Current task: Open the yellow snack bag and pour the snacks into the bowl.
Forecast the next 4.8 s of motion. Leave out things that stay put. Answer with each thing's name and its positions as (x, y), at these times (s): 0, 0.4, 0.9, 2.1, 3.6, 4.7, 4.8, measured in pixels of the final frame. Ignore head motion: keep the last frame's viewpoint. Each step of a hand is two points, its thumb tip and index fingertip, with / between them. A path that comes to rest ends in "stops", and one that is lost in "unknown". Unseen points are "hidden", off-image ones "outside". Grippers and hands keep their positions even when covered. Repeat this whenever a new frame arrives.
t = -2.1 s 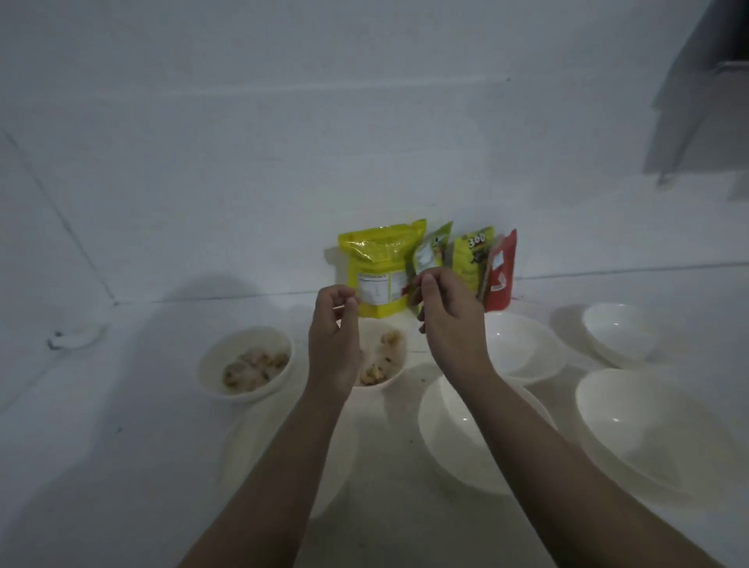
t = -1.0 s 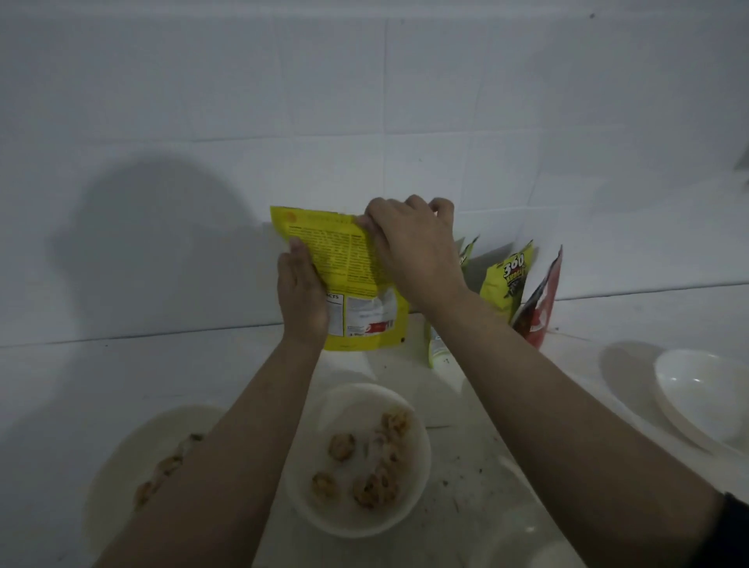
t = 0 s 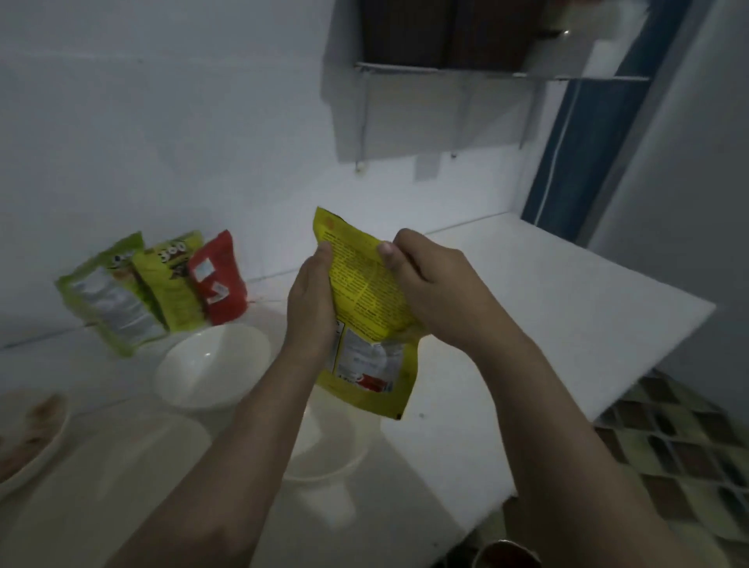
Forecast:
large yellow snack bag: (366, 316) (479, 345) (468, 352) (462, 332) (436, 309) (175, 284) (119, 299)
left hand: (335, 236)/(354, 254) (449, 275)/(444, 291) (446, 295)/(451, 318) (454, 295)/(465, 316) (382, 309)/(392, 315) (81, 307)/(114, 297) (14, 336)/(48, 329)
right hand: (378, 241)/(400, 273) (495, 279)/(486, 302) (463, 305)/(471, 333) (465, 290)/(459, 316) (493, 264)/(482, 295) (276, 289)/(305, 310) (222, 299)/(248, 319)

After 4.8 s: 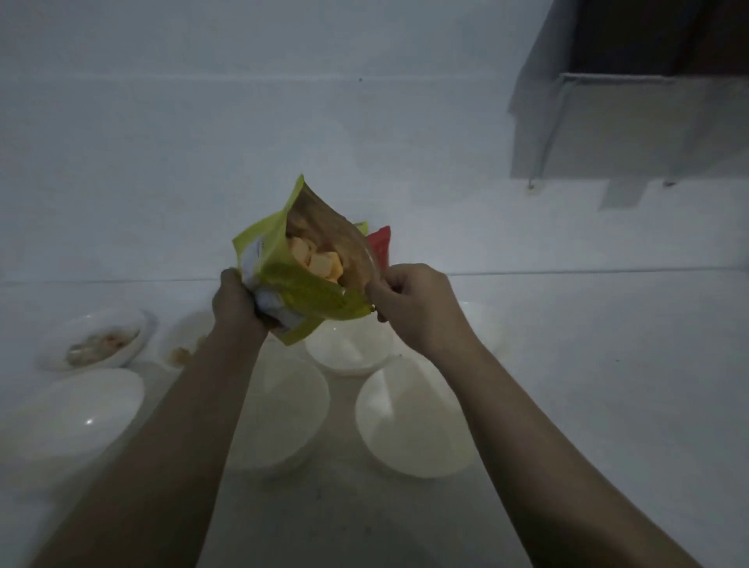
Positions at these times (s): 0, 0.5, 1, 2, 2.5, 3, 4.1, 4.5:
large yellow snack bag: (304, 263) (243, 259) (268, 266) (287, 271) (290, 271) (289, 270) stops
left hand: (243, 272)/(260, 273) (176, 262)/(204, 265) (199, 249)/(229, 258) (226, 235)/(235, 257) (227, 232)/(237, 256) (226, 230)/(232, 254) (224, 230)/(231, 255) (220, 229)/(229, 254)
right hand: (372, 284)/(388, 307) (286, 279)/(288, 274) (322, 301)/(324, 300) (353, 262)/(352, 257) (356, 268)/(352, 267) (355, 268)/(347, 270) stops

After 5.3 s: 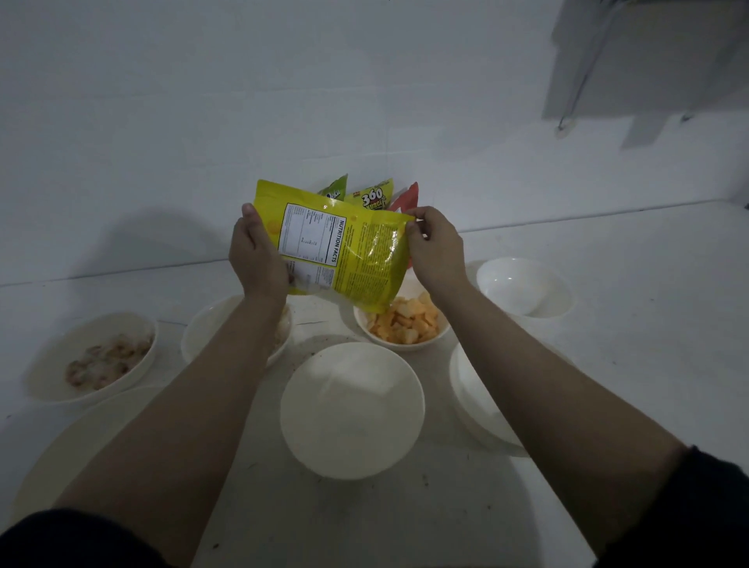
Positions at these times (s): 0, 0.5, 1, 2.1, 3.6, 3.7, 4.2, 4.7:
large yellow snack bag: (332, 244) (354, 228) (448, 212) (496, 228) (508, 232) (511, 234) (516, 231) (518, 228)
left hand: (246, 208)/(270, 236) (260, 188)/(289, 219) (361, 179)/(387, 204) (436, 185)/(439, 212) (458, 182)/(450, 212) (466, 183)/(457, 212) (500, 200)/(467, 201) (515, 210)/(471, 200)
right hand: (414, 223)/(403, 218) (443, 202)/(430, 192) (532, 183)/(519, 171) (566, 218)/(552, 220) (576, 222)/(565, 229) (578, 224)/(565, 230) (588, 227)/(574, 233) (590, 235)/(576, 232)

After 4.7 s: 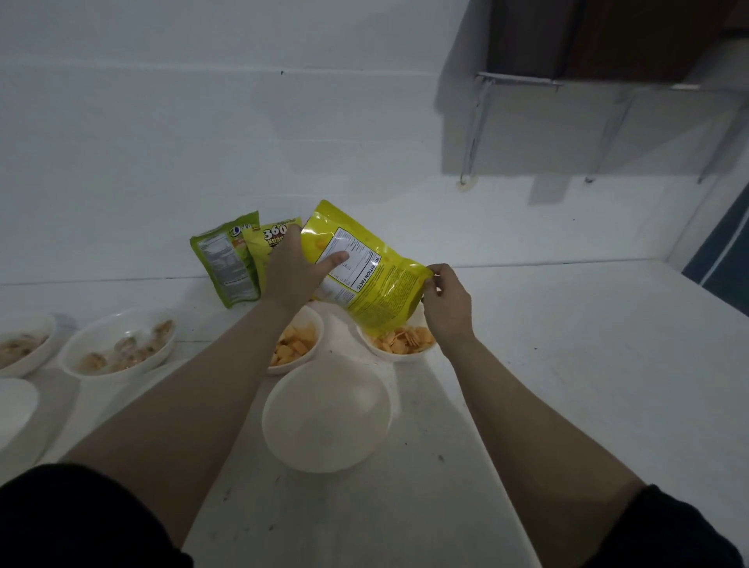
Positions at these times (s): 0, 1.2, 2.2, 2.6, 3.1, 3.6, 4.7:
large yellow snack bag: (360, 268) (377, 263) (393, 251) (403, 270) (404, 257) (390, 252) outside
left hand: (347, 252)/(316, 241) (348, 227)/(312, 223) (364, 223)/(378, 226) (367, 240)/(376, 240) (383, 280)/(387, 260) (358, 274)/(359, 259) (596, 532)/(596, 530)
right hand: (433, 280)/(423, 276) (416, 238)/(410, 240) (439, 238)/(433, 237) (453, 228)/(451, 237) (441, 222)/(436, 227) (407, 255)/(414, 244) outside

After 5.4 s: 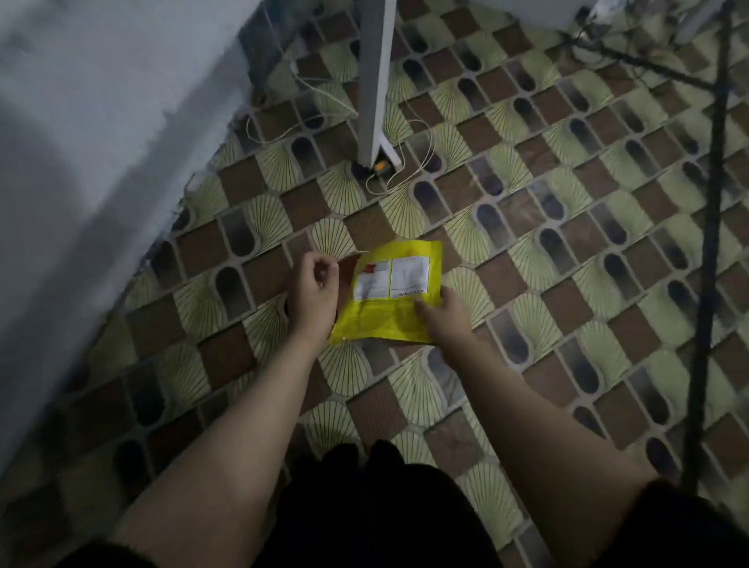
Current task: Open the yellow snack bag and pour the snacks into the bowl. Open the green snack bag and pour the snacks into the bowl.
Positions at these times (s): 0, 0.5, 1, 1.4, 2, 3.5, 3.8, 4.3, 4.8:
large yellow snack bag: (391, 293) (358, 321) (358, 321) hidden hidden hidden hidden hidden hidden
left hand: (334, 265)/(333, 266) (328, 286)/(329, 287) unknown
right hand: (417, 299)/(426, 290) (399, 299)/(393, 306) unknown

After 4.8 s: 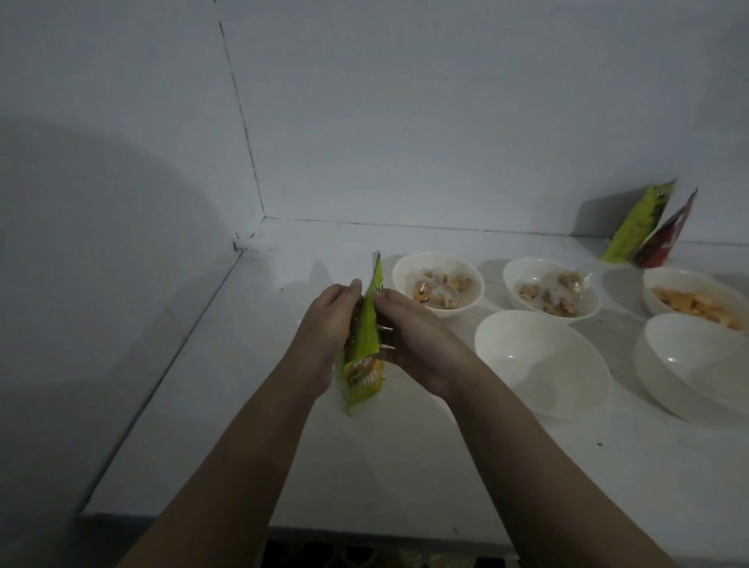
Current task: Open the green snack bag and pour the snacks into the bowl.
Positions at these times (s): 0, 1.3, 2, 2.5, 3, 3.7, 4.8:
green snack bag: (364, 337) (378, 324) (379, 328) (380, 326) (378, 329) (387, 324) (483, 286)
left hand: (357, 279)/(367, 304) (377, 294)/(375, 317) (375, 295)/(378, 313) (367, 291)/(380, 300) (348, 288)/(351, 305) (353, 331)/(370, 345) (390, 246)/(412, 253)
right hand: (370, 292)/(355, 303) (387, 295)/(399, 321) (384, 275)/(395, 307) (377, 297)/(382, 317) (410, 305)/(420, 320) (417, 294)/(426, 312) (538, 311)/(542, 331)

